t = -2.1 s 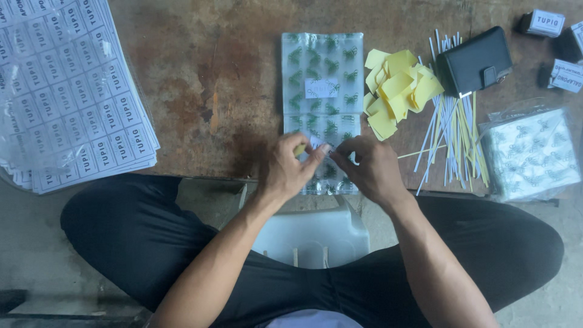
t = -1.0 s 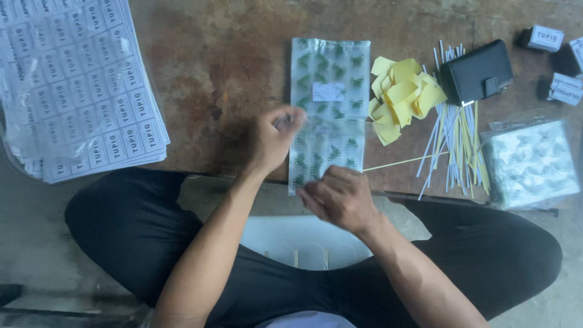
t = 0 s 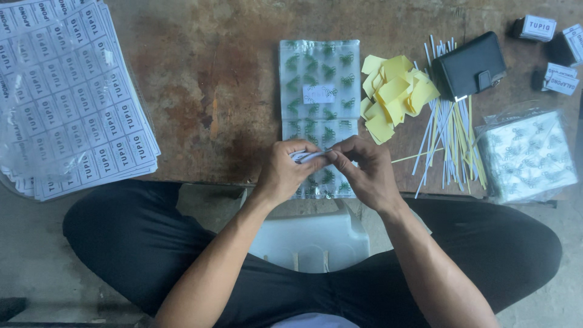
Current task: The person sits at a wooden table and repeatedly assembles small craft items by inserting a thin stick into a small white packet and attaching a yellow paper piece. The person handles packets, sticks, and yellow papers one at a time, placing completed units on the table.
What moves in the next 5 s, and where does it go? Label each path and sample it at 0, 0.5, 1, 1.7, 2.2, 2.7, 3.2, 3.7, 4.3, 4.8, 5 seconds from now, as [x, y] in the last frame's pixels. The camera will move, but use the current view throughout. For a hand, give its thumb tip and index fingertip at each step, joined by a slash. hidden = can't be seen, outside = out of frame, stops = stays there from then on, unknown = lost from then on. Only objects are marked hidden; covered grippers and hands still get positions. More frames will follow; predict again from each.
small stack of white TUPIG labels: [301, 157] [302, 158] [311, 165] [301, 155] hidden hidden hidden hidden hidden hidden [251, 115]
white TUPIG label: [313, 156] [314, 156] [320, 162] [336, 146] [326, 148] [324, 153] [321, 150] [322, 141] [321, 149] [324, 137] [321, 95]
clear bag with green print: [319, 160] [319, 160] [319, 160] [319, 160] [319, 160] [319, 160] [319, 160] [322, 151] [321, 155] [324, 138] [320, 83]
left hand: [325, 162]/[324, 159] [326, 159]/[325, 156] [329, 162]/[324, 161] [322, 148]/[319, 154] [325, 160]/[319, 162] [315, 155]/[300, 158] [308, 156]/[299, 156] [301, 158]/[296, 157] [299, 154]/[294, 155] [304, 121]/[299, 123] [267, 92]/[266, 91]
right hand: [331, 158]/[332, 156] [333, 162]/[334, 154] [334, 163]/[335, 157] [378, 132]/[373, 132] [330, 169]/[333, 163] [336, 157]/[340, 153] [332, 147]/[340, 146] [303, 184]/[320, 187] [329, 178]/[332, 153] [327, 184]/[334, 165] [315, 161]/[320, 126]

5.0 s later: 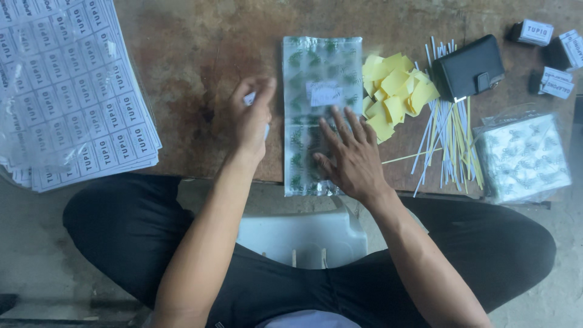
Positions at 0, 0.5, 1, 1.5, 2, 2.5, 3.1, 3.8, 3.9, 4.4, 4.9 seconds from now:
small stack of white TUPIG labels: [255, 108] [300, 142] [307, 147] [310, 151] [313, 155] [316, 156] [315, 155] [314, 153] [312, 154] [304, 143] [280, 161]
white TUPIG label: hidden [317, 136] [318, 145] [320, 149] [323, 154] [334, 141] [342, 134] [340, 159] [338, 159] [323, 147] [316, 146]
left hand: [272, 84]/[270, 84] [315, 133]/[321, 132] [329, 147]/[328, 146] [332, 154]/[330, 150] [339, 157]/[329, 158] [335, 154]/[331, 152] [340, 154]/[339, 149] [329, 156]/[326, 156] [336, 157]/[328, 157] [316, 146]/[306, 144] [294, 160]/[290, 154]
right hand: [317, 154]/[323, 119] [334, 150]/[330, 141] [340, 153]/[336, 150] [339, 159]/[339, 152] [342, 159]/[343, 153] [340, 163]/[341, 162] [349, 155]/[350, 154] [337, 167]/[341, 154] [335, 161]/[338, 152] [332, 145]/[340, 142] [325, 149]/[335, 146]

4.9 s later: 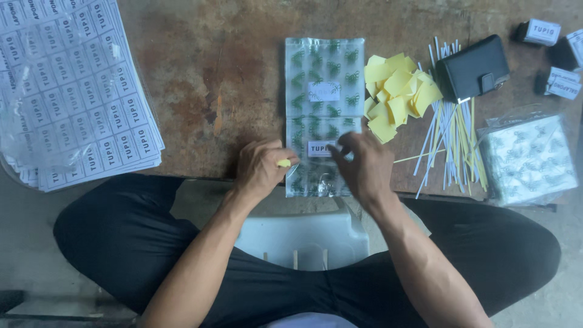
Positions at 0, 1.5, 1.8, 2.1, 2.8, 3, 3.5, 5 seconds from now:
small stack of white TUPIG labels: [284, 163] [314, 158] [316, 159] [320, 164] [318, 158] [306, 148] [308, 150] [311, 173]
white TUPIG label: [322, 149] [333, 91] [333, 91] [333, 91] [333, 91] [333, 91] [333, 91] hidden
white TUPIG label: hidden [330, 159] [330, 160] [332, 165] [335, 146] [327, 137] [328, 152] [333, 90]
clear bag with green print: [323, 157] [334, 79] [334, 79] [334, 79] [334, 79] [334, 79] [334, 79] hidden
yellow backing paper: hidden hidden hidden hidden [348, 158] [436, 98] [439, 87] [439, 87]
left hand: [299, 162]/[294, 156] [336, 164]/[335, 158] [334, 165]/[333, 161] [336, 169]/[336, 166] [338, 156]/[334, 157] [326, 143]/[322, 147] [329, 154]/[311, 161] [322, 172]/[334, 144]
right hand: [330, 152]/[341, 149] [342, 166]/[340, 163] [344, 169]/[344, 165] [343, 166]/[344, 161] [354, 160]/[353, 159] [424, 116]/[424, 115] [341, 160]/[346, 155] [327, 163]/[332, 145]

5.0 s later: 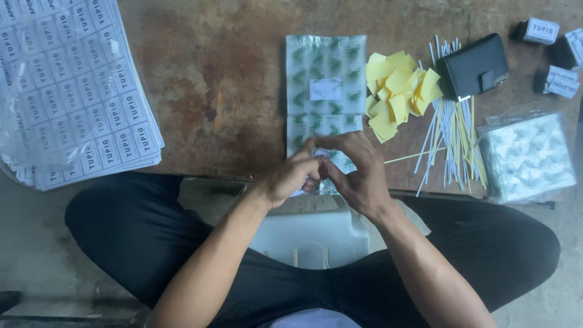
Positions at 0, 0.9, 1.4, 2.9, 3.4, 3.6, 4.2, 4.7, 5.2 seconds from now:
small stack of white TUPIG labels: [305, 173] [312, 154] [313, 159] hidden hidden hidden hidden [268, 135] [313, 172]
white TUPIG label: hidden [323, 151] [326, 154] [322, 148] [321, 148] [326, 138] [322, 147] [324, 92] [324, 92]
clear bag with green print: [324, 156] [324, 156] [324, 156] [324, 156] [323, 157] [327, 141] [323, 151] [325, 79] [325, 79]
left hand: [316, 172]/[327, 144] [330, 156]/[327, 153] [331, 160]/[326, 159] [314, 149]/[304, 152] [296, 164]/[293, 159] [302, 143]/[299, 141] [301, 143]/[299, 142] [274, 89]/[274, 89] [303, 124]/[329, 133]
right hand: [321, 163]/[326, 145] [339, 161]/[340, 151] [342, 159]/[342, 153] [332, 147]/[338, 145] [334, 143]/[347, 134] [301, 189]/[317, 197] [312, 177]/[319, 177] [311, 167]/[313, 141] [311, 198]/[312, 149]

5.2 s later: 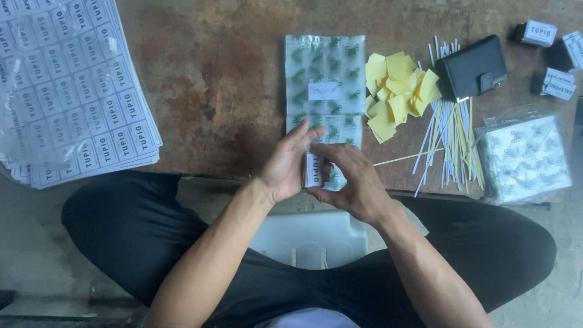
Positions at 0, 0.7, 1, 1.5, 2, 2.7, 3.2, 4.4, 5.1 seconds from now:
small stack of white TUPIG labels: [313, 169] [297, 139] [300, 145] [311, 163] [305, 153] [313, 153] [302, 147] [288, 131] [300, 145]
white TUPIG label: hidden [317, 136] [323, 140] [331, 158] [331, 138] [333, 151] [323, 146] [325, 89] [325, 89]
white TUPIG label: hidden hidden hidden hidden hidden hidden hidden [308, 138] [328, 146]
left hand: [304, 121]/[330, 130] [319, 141]/[319, 135] [326, 149]/[327, 144] [340, 162]/[341, 156] [335, 150]/[327, 149] [329, 146]/[325, 148] [317, 145]/[306, 148] [306, 128]/[309, 117] [328, 146]/[326, 146]
right hand: [311, 195]/[313, 146] [336, 158]/[331, 151] [337, 154]/[334, 152] [347, 157]/[343, 154] [346, 154]/[346, 156] [334, 163]/[339, 155] [335, 146]/[340, 144] [331, 147]/[329, 138] [337, 149]/[333, 147]

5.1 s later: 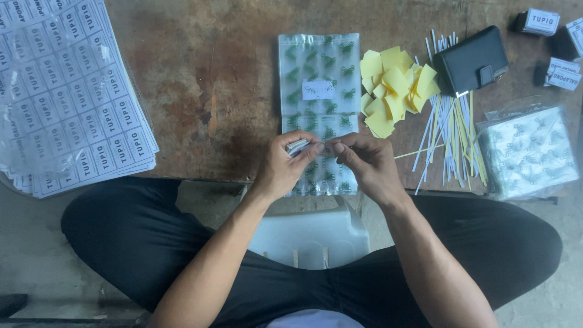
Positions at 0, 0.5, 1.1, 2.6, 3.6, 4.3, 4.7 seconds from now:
small stack of white TUPIG labels: [296, 147] [307, 155] [295, 144] [294, 149] [240, 99] [301, 152] [303, 156]
white TUPIG label: [323, 148] [326, 157] [322, 150] [317, 146] [318, 90] stops
left hand: [324, 147]/[322, 147] [324, 157]/[322, 152] [317, 145]/[306, 130] [303, 156]/[291, 157] [258, 88]/[260, 82] [324, 158]/[322, 155] [324, 158]/[324, 152]
right hand: [334, 150]/[330, 148] [335, 162]/[335, 154] [336, 158]/[338, 160] [330, 144]/[344, 144] [313, 151]/[316, 133] [329, 154]/[332, 146] [330, 158]/[331, 151]

